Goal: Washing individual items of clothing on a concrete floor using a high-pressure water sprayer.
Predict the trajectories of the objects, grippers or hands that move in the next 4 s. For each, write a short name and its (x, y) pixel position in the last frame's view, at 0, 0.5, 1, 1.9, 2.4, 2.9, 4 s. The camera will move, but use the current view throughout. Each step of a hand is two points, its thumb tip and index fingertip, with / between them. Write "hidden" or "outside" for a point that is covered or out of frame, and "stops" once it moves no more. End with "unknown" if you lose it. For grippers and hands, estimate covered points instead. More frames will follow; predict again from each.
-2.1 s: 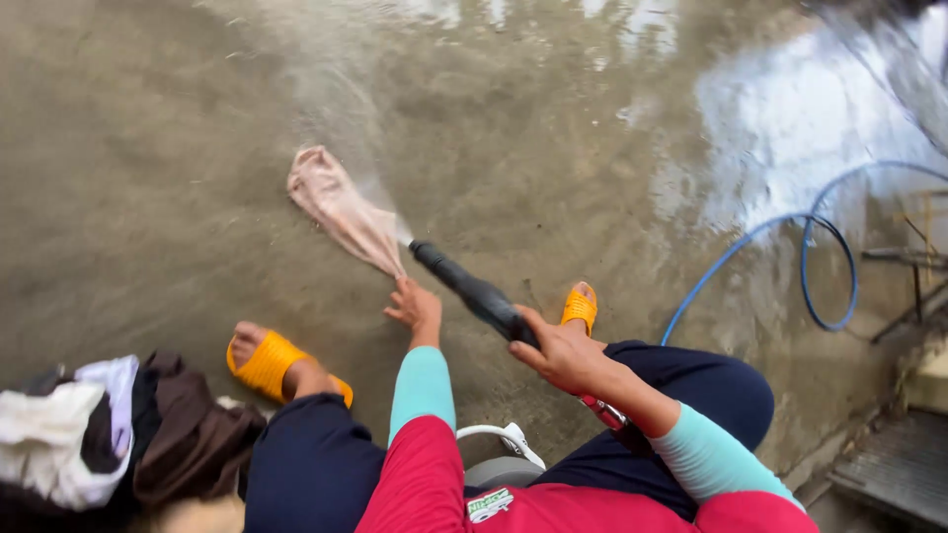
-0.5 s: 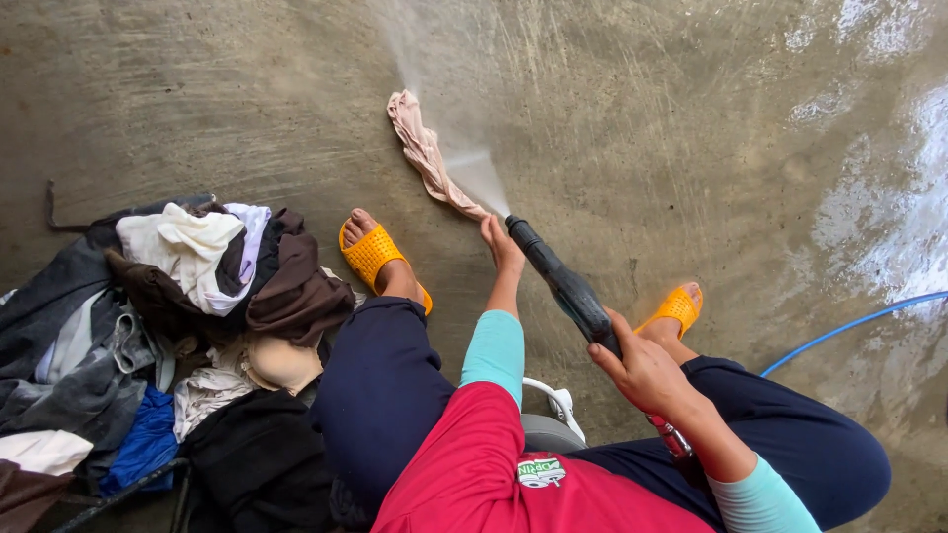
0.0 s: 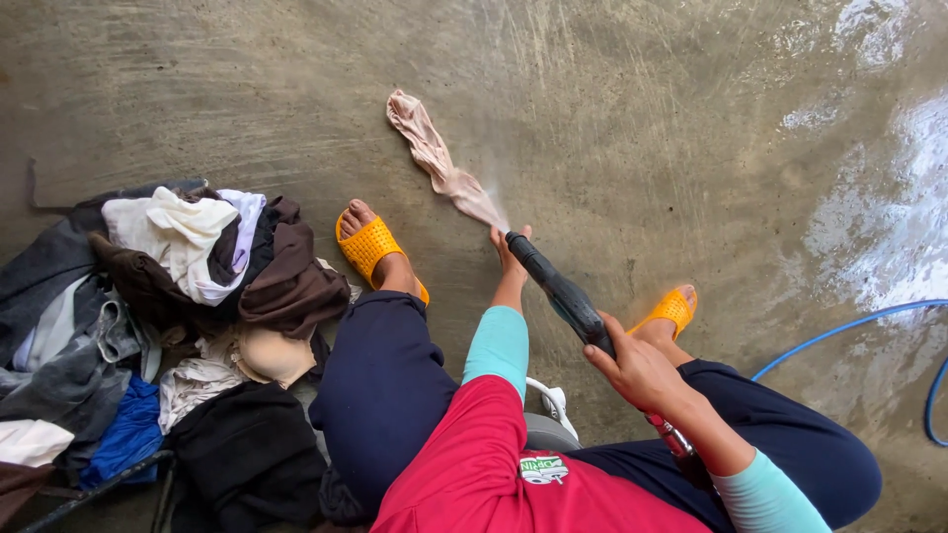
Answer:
pale pink garment: (436, 157) (462, 128) (463, 130) (456, 129) (464, 125) (462, 122) (442, 104)
black pressure sprayer gun: (567, 299) (579, 288) (582, 273) (567, 279) (583, 279) (538, 259) (616, 280)
left hand: (528, 224)/(498, 223) (523, 232)/(503, 219) (528, 231)/(504, 221) (523, 238)/(504, 222) (532, 236)/(505, 222) (531, 238)/(505, 218) (501, 168)/(486, 164)
right hand: (591, 348)/(595, 317) (600, 340)/(606, 300) (598, 324)/(606, 291) (585, 336)/(593, 298) (599, 336)/(605, 299) (555, 310)/(563, 275) (620, 329)/(627, 311)

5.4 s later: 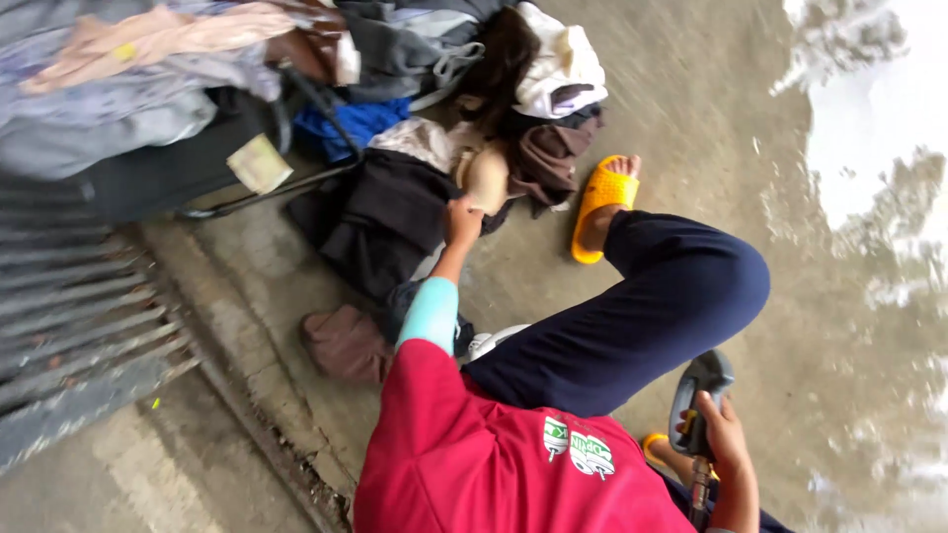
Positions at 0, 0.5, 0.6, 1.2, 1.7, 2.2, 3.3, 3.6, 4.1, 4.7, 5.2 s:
black pressure sprayer gun: (699, 388) (692, 410) (697, 416) (728, 451) (754, 462) (804, 438) (791, 423) (812, 444) (726, 418) (689, 411) (692, 407)
beige bra: (486, 178) (513, 174) (551, 158) outside (793, 262) (722, 231) (707, 264) (699, 273) stops
left hand: (474, 210)/(474, 201) (520, 162)/(512, 159) (562, 133)/(556, 133) outside (803, 229)/(790, 202) (674, 299)/(693, 279) (644, 344)/(643, 343) (615, 353)/(618, 348) (609, 361)/(618, 352) (602, 365)/(611, 355) (598, 367)/(610, 353)
right hand: (705, 396)/(695, 396) (694, 419)/(687, 417) (698, 426)/(690, 422) (703, 469)/(710, 462) (735, 483)/(735, 480) (785, 465)/(784, 461) (769, 446)/(763, 448) (784, 459)/(779, 468) (723, 442)/(722, 445) (691, 437)/(690, 438) (695, 432)/(694, 434)

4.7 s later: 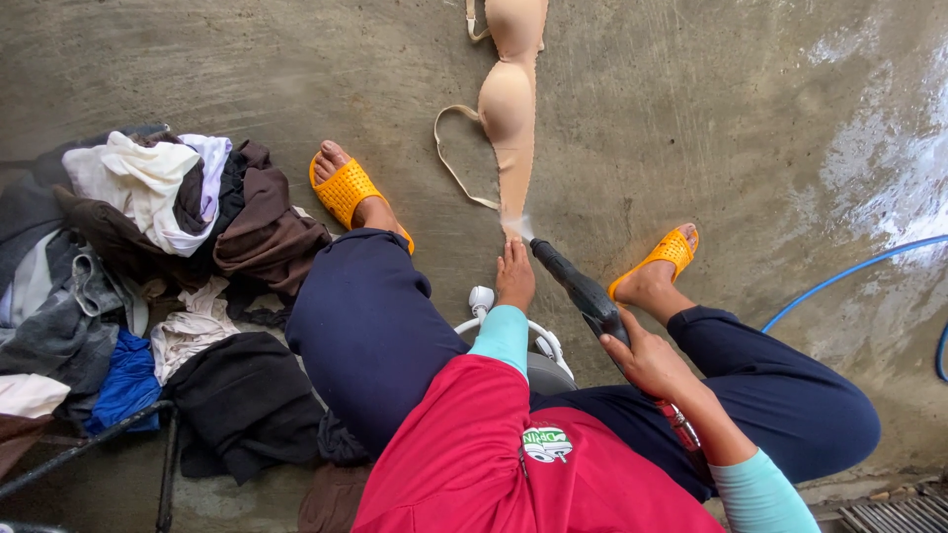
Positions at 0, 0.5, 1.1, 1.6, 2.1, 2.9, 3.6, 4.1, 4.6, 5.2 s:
black pressure sprayer gun: (591, 299) (590, 295) (613, 262) (600, 293) (581, 284) (632, 226) (631, 194) (637, 167) (644, 167) (603, 232)
left hand: (520, 265)/(521, 243) (518, 271)/(519, 243) (525, 285)/(518, 247) (528, 282)/(521, 248) (530, 283)/(521, 250) (524, 253)/(524, 252) stops
right hand: (604, 340)/(615, 313) (602, 334)/(614, 309) (617, 308)/(634, 290) (617, 340)/(629, 311) (596, 334)/(611, 300) (631, 270)/(649, 262) (630, 237)/(640, 243) (629, 216)/(639, 219) (637, 212)/(648, 214) (610, 264)/(618, 269)

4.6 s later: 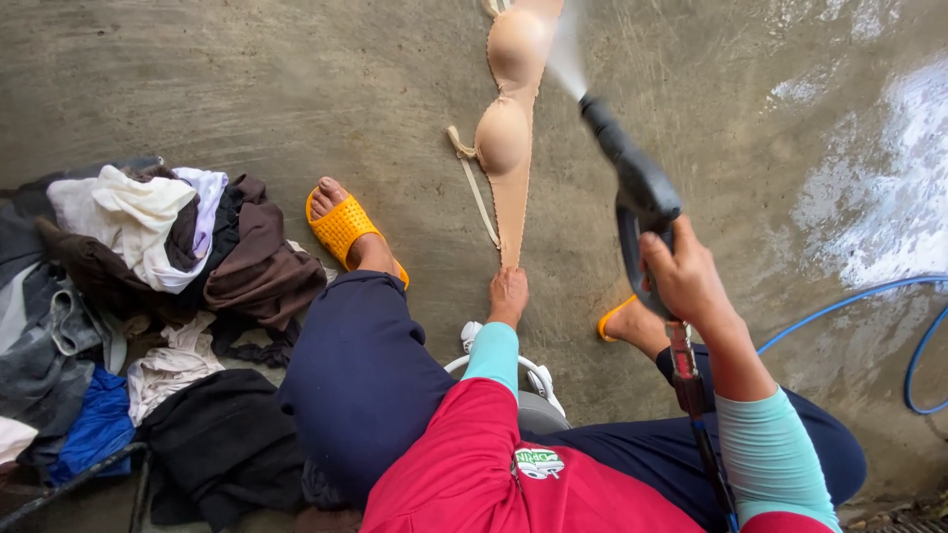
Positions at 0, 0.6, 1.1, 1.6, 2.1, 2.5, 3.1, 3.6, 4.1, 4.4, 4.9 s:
black pressure sprayer gun: (644, 195) (602, 256) (616, 252) (618, 276) (734, 287) (789, 318) (796, 319) (800, 319) (803, 320) (817, 315) (819, 310)
beige bra: (511, 101) (514, 101) (508, 103) (502, 98) (514, 62) (721, 13) (473, 156) outside outside (536, 80) (636, 87)
left hand: (517, 278)/(519, 280) (514, 275)/(516, 275) (509, 268)/(510, 271) (496, 260)/(498, 260) (533, 148)/(527, 149) outside (512, 218)/(506, 222) outside outside (466, 146)/(457, 151) (599, 202)/(601, 154)
right hand: (639, 238)/(647, 240) (609, 288)/(617, 292) (627, 289)/(637, 292) (622, 321)/(634, 325) (720, 332)/(714, 338) (772, 365)/(763, 336) (778, 359)/(760, 348) (777, 357)/(757, 346) (784, 361)/(772, 338) (793, 356)/(775, 344) (793, 354)/(777, 344)

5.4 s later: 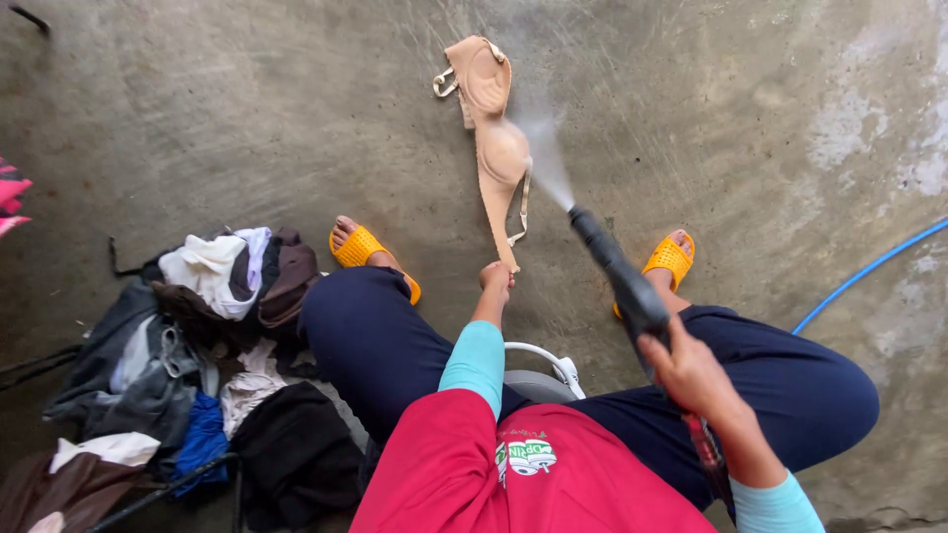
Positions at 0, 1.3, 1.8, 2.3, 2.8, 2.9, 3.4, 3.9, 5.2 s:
black pressure sprayer gun: (634, 296) (585, 304) (576, 303) (557, 230) (548, 228) (551, 219) (552, 239) (554, 249) (578, 230)
beige bra: (490, 126) (504, 142) (494, 143) (496, 144) (501, 158) (502, 163) (515, 179) (510, 187) (496, 174)
left hand: (508, 268)/(504, 257) (512, 289)/(516, 287) (516, 288)/(518, 288) (527, 297)/(530, 296) (536, 312)/(539, 315) (538, 319)/(541, 322) (541, 340)/(539, 342) (531, 337)/(531, 336) (500, 184)/(497, 188)
right hand: (639, 337)/(650, 316) (589, 342)/(606, 331) (585, 341)/(602, 328) (555, 269)/(579, 272) (547, 262)/(572, 257) (550, 256)/(576, 252) (552, 278)/(576, 271) (558, 278)/(579, 276) (577, 263)/(597, 270)

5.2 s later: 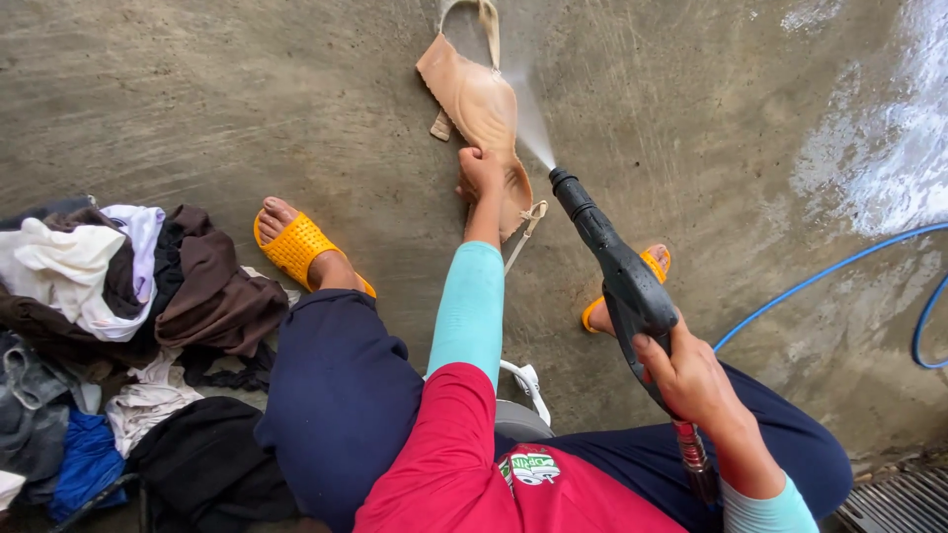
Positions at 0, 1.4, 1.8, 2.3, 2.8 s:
black pressure sprayer gun: (633, 289) (600, 302) (617, 303) (647, 324) (606, 305)
beige bra: (483, 136) (506, 194) (509, 191) (499, 178) outside
left hand: (486, 150)/(482, 154) (511, 253)/(508, 252) (511, 254)/(506, 254) (502, 214)/(496, 226) outside
right hand: (633, 338)/(648, 342) (609, 346)/(626, 330) (622, 350)/(638, 341) (656, 378)/(660, 359) (622, 332)/(615, 322)

